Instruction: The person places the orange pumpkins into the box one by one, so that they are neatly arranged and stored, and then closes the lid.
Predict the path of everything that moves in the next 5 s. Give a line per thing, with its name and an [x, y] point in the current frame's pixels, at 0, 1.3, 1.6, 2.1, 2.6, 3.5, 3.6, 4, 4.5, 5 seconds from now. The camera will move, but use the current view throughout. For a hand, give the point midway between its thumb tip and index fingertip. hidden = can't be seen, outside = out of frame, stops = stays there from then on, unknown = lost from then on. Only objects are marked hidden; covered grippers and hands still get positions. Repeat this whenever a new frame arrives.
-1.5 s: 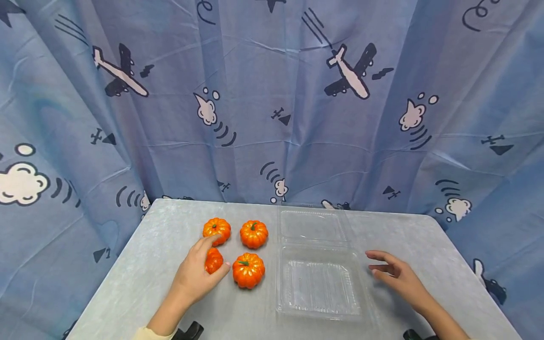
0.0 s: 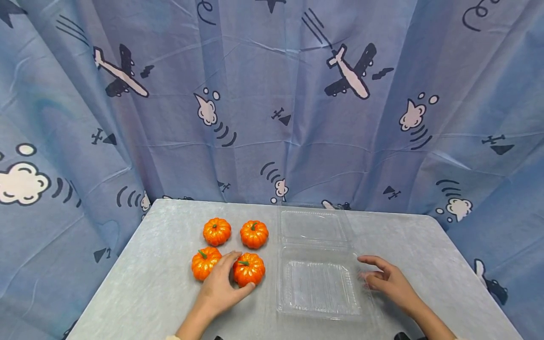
small orange pumpkin: [249, 270] [249, 269] [250, 269] [251, 267] [258, 263] [283, 262] [285, 262] [297, 266] [309, 272] [320, 276]
left hand: [257, 267] [259, 268] [260, 268] [261, 265] [267, 261] [293, 260] [295, 260] [308, 265] [319, 271] [330, 275]

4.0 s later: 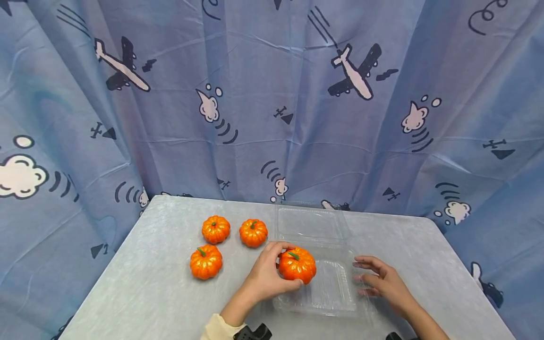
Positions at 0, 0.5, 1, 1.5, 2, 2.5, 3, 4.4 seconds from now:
small orange pumpkin: [298, 266] [309, 272] [320, 277] [335, 284] [338, 288] [340, 291] stops
left hand: [308, 265] [319, 271] [330, 276] [342, 284] [345, 287] [348, 289] [349, 289] [340, 268]

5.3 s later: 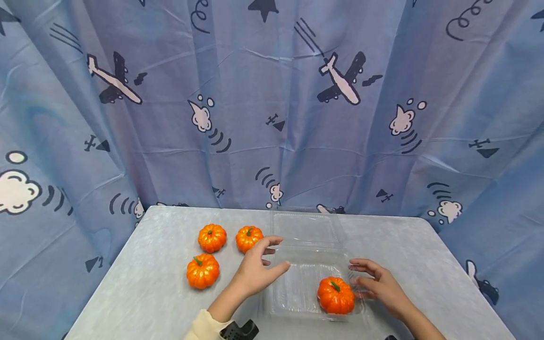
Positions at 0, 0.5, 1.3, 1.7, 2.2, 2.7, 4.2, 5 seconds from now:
small orange pumpkin: [203, 271] [203, 271] [203, 271] [203, 271] [203, 271] [203, 271] [207, 268] [228, 263]
left hand: [296, 251] [273, 239] [240, 230] [225, 234] [210, 246] [209, 259] [213, 264] [234, 260]

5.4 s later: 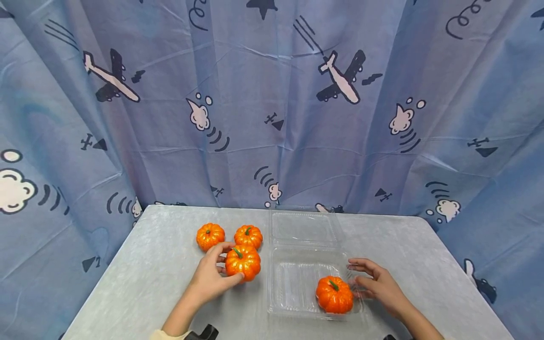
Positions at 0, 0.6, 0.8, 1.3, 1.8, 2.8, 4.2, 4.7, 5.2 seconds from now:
small orange pumpkin: [243, 263] [266, 263] [273, 264] [287, 268] [294, 277] [299, 293] stops
left hand: [250, 259] [273, 260] [280, 259] [295, 264] [302, 274] [307, 286] [308, 286] [308, 281] [296, 257]

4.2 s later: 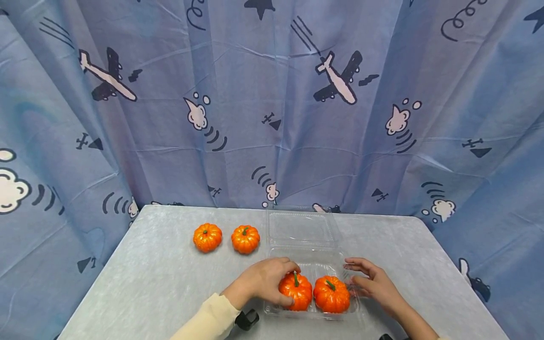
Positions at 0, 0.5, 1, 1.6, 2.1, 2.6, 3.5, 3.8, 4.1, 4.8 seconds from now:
left hand: [305, 285] [305, 281] [293, 256] [269, 232] [258, 231] [256, 232] stops

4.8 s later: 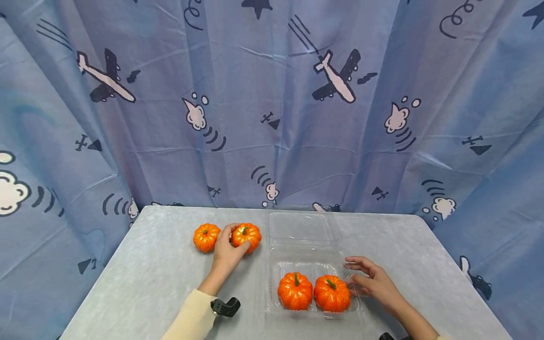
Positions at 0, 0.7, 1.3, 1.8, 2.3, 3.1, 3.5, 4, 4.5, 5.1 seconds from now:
small orange pumpkin: [246, 237] [265, 234] [286, 238] [297, 241] [308, 249] [317, 256] [318, 259] stops
left hand: [254, 233] [273, 233] [295, 237] [307, 240] [317, 247] [329, 255] [331, 258] [333, 258] [332, 257] [330, 250]

